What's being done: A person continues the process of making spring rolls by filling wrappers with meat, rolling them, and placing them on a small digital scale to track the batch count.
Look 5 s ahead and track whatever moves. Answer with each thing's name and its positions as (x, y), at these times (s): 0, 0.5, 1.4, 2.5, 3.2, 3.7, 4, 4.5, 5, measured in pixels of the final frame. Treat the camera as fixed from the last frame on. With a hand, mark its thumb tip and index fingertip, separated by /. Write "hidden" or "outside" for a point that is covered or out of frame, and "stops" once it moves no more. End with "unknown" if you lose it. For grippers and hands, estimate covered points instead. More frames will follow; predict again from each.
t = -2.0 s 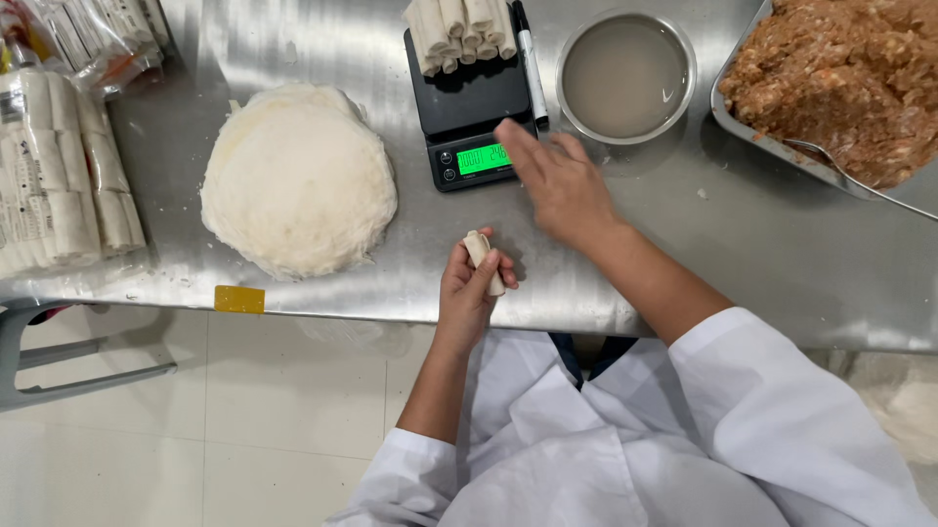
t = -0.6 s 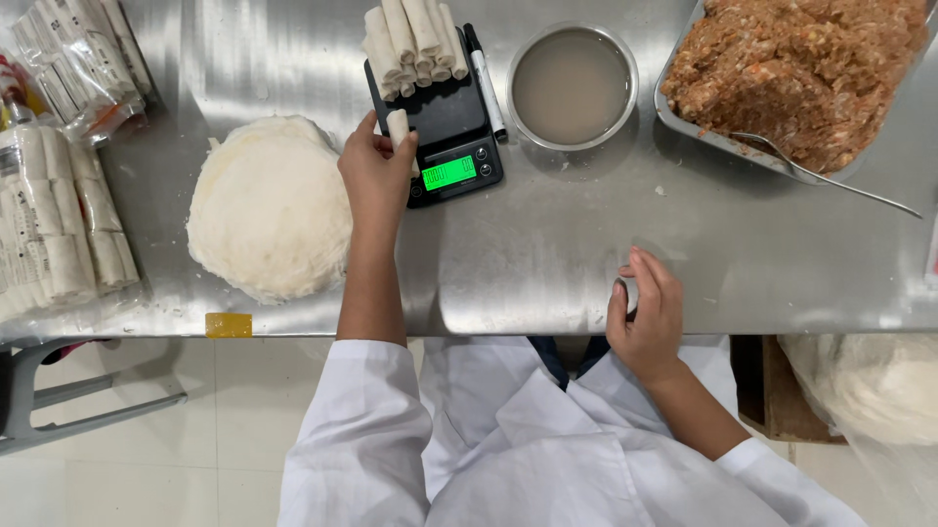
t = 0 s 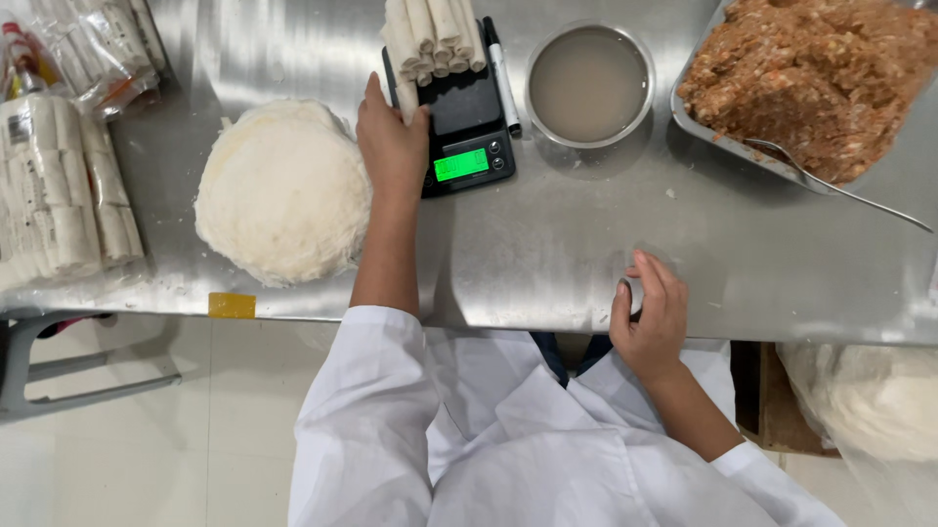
left hand: (422, 109)/(372, 74) (352, 198)/(318, 185) (612, 362)/(597, 383) (567, 318)/(569, 314) (554, 325)/(553, 326) (556, 326)/(554, 327) (555, 328)/(552, 328) (555, 308)/(551, 291) (544, 316)/(532, 286)
right hand: (626, 285)/(637, 260) (620, 285)/(635, 254) (762, 204)/(827, 158) (583, 315)/(610, 272) (567, 319)/(584, 268) (563, 329)/(580, 266) (569, 323)/(581, 265) (553, 330)/(573, 271) (574, 311)/(575, 307)

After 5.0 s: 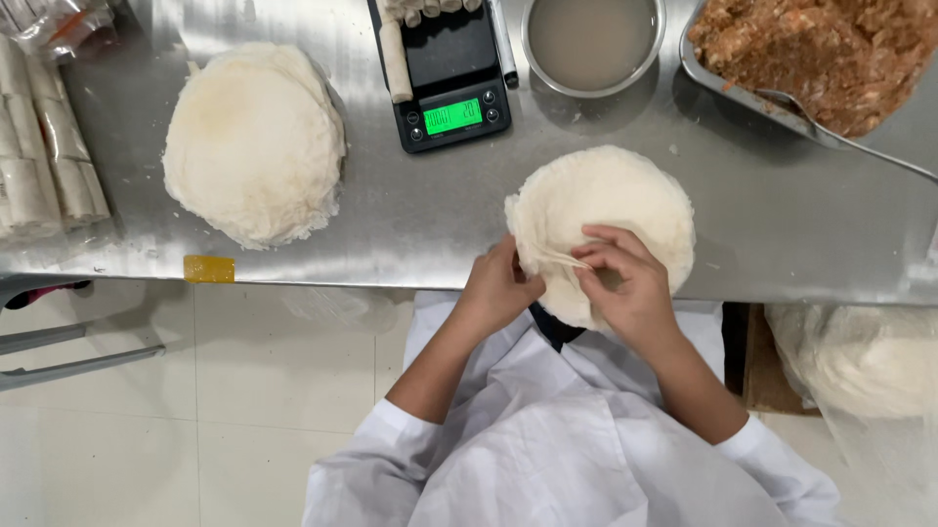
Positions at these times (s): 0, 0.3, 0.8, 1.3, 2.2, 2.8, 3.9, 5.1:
thin spring roll wrapper: (601, 231) (617, 231) (619, 234) (712, 191) (599, 221) (614, 221) (621, 220) (628, 204)
small bunch of round wrappers: hidden hidden (563, 277) (476, 215) (266, 149) stops
thin spring roll wrapper: hidden hidden hidden hidden hidden hidden (561, 262) (443, 235)
left hand: (541, 274)/(529, 244) (544, 267)/(539, 233) (537, 238)/(542, 219) (409, 232)/(415, 222) (521, 272)/(523, 267) (575, 272)/(560, 252) (535, 272)/(536, 264) (351, 217)/(366, 227)
right hand: (573, 269)/(574, 264) (588, 253)/(584, 245) (609, 244)/(599, 227) (773, 190)/(796, 232) (573, 261)/(561, 244) (576, 262)/(564, 269) (590, 238)/(594, 223) (711, 202)/(685, 215)

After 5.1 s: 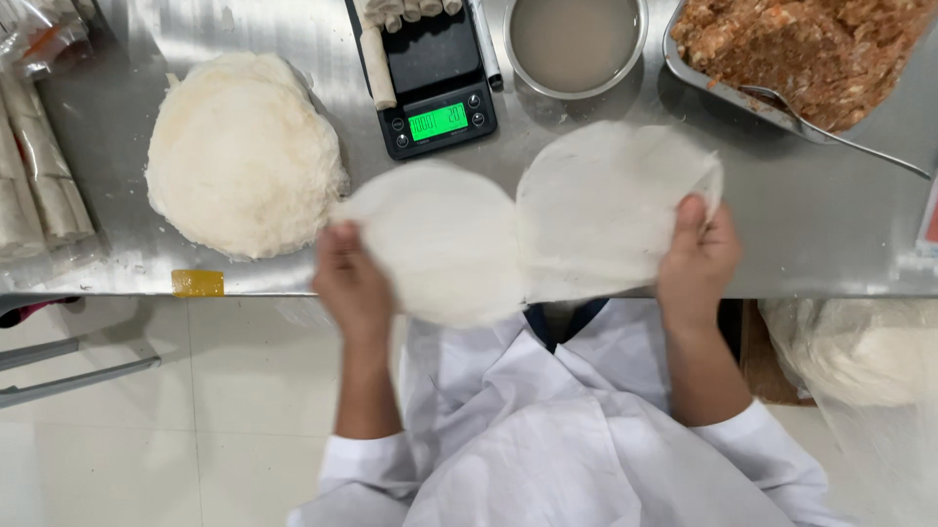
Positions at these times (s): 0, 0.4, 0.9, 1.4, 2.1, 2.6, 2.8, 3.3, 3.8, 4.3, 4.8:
metal fork: (825, 133) (825, 133) (866, 123) (817, 88) (639, 267) (827, 166) (830, 118) (829, 100) (644, 267) (699, 197) (673, 205)
thin spring roll wrapper: (619, 208) (561, 217) (579, 218) (576, 218) (575, 221) (578, 219) (581, 215) (580, 214) (578, 210) (578, 214) (579, 217)
thin spring roll wrapper: (434, 243) (337, 230) stops
left hand: (340, 229)/(355, 239) (470, 204)/(457, 179) (648, 242)/(621, 179) (638, 264)/(624, 203) (558, 300)/(560, 297) (550, 271)/(562, 258) (565, 268)/(561, 260) (568, 274)/(565, 252) (572, 273)/(561, 240) (562, 275)/(561, 239) (557, 280)/(563, 242)
right hand: (701, 203)/(676, 216) (668, 243)/(664, 231) (895, 136)/(860, 110) (870, 106)/(787, 85) (664, 283)/(639, 269) (816, 152)/(830, 155) (832, 114)/(838, 113) (885, 107)/(820, 96) (663, 277)/(639, 265) (705, 210)/(703, 194) (690, 210)/(665, 206)

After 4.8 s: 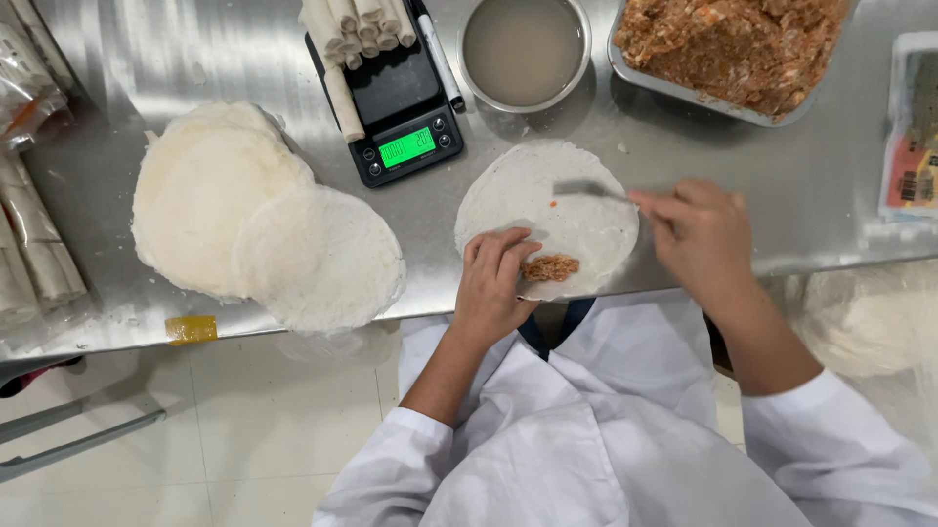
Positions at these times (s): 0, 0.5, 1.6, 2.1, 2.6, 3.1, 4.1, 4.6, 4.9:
metal fork: (633, 199) (774, 117) (782, 125) stops
thin spring roll wrapper: (547, 221) (548, 222) (546, 201) (564, 199) (540, 203) (535, 198) (536, 217) stops
left hand: (536, 284)/(535, 246) (557, 260)/(545, 259) (482, 264)/(490, 253) (527, 246)/(557, 237) (521, 255)/(524, 255) (524, 225)/(517, 222) (545, 260)/(554, 241) (537, 249)/(544, 234) (539, 250)/(547, 229)
right hand: (653, 203)/(629, 201) (799, 145)/(768, 100) (543, 241)/(521, 242) (620, 235)/(617, 223) (554, 246)/(543, 243) (553, 214)/(552, 217) (555, 221)/(559, 225) (581, 104)/(535, 88) (618, 119)/(567, 95)

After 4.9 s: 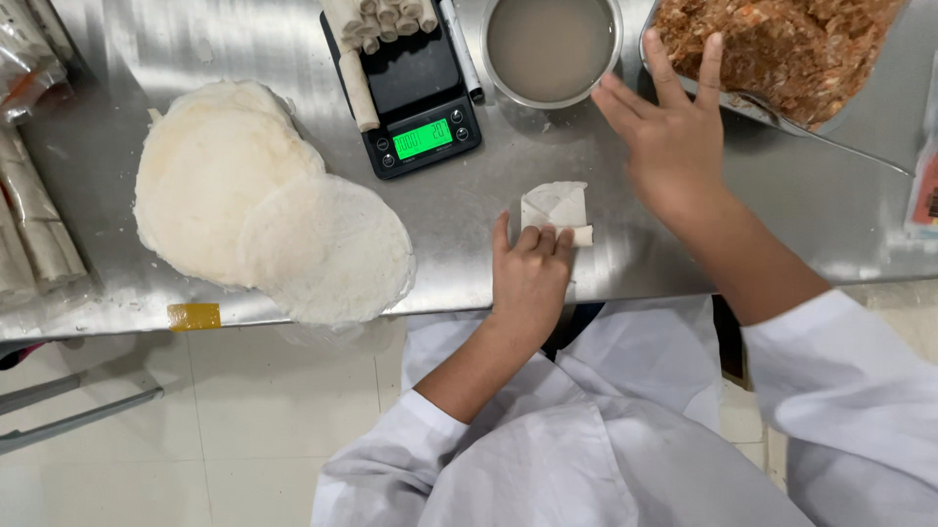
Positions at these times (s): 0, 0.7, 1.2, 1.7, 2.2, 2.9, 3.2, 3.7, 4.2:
thin spring roll wrapper: (555, 217) (556, 220) (558, 215) (556, 215) (557, 206) (561, 209) (485, 151) (379, 77) (379, 88)
left hand: (554, 251)/(565, 230) (553, 243)/(563, 229) (555, 239)/(562, 231) (540, 236)/(537, 226) (537, 215)/(540, 205) (545, 221)/(545, 208) (468, 182)/(460, 176) (402, 95)/(386, 95) (414, 257)/(382, 246)
right hand: (646, 121)/(595, 93) (563, 218)/(524, 208) (618, 215)/(578, 195) (573, 232)/(566, 227) (576, 213)/(561, 196) (581, 215)/(566, 195) (588, 235)/(598, 192) (586, 231)/(584, 214) (585, 230)/(581, 217)

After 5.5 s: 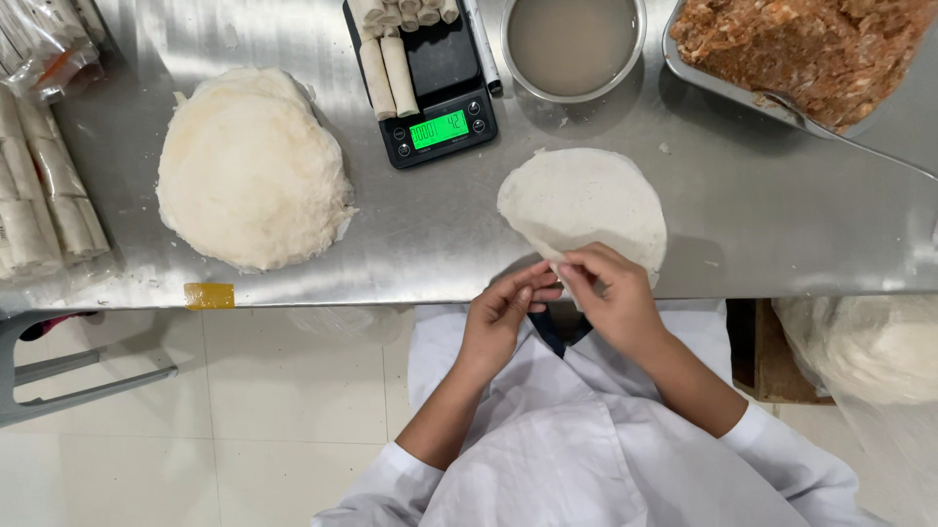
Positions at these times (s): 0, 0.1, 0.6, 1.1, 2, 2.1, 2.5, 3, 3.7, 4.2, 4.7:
metal fork: (847, 142) (847, 142) (847, 142) (847, 142) (847, 142) (847, 142) (847, 142) (834, 136) (866, 140) (638, 277) (799, 235)
thin spring roll wrapper: (585, 217) (586, 217) (597, 223) (590, 250) (589, 255) (571, 272) (591, 232) (577, 229) stops
thin spring roll wrapper: hidden hidden hidden hidden hidden (522, 269) (393, 223) stops
left hand: (531, 286)/(546, 262) (537, 282)/(543, 259) (548, 269)/(550, 261) (509, 264)/(524, 244) (529, 238)/(538, 256) (494, 239)/(503, 255) (332, 205)/(288, 202) (636, 250)/(612, 187) (622, 345)/(625, 350) (589, 285)/(604, 303) (570, 286)/(589, 295)
right hand: (558, 269)/(553, 258) (567, 264)/(558, 262) (551, 275)/(564, 239) (593, 260)/(579, 251) (575, 245)/(561, 241) (587, 231)/(579, 235) (666, 213)/(658, 221) (854, 149)/(832, 129) (890, 161)/(874, 132) (651, 276)/(644, 266) (797, 222)/(772, 198)

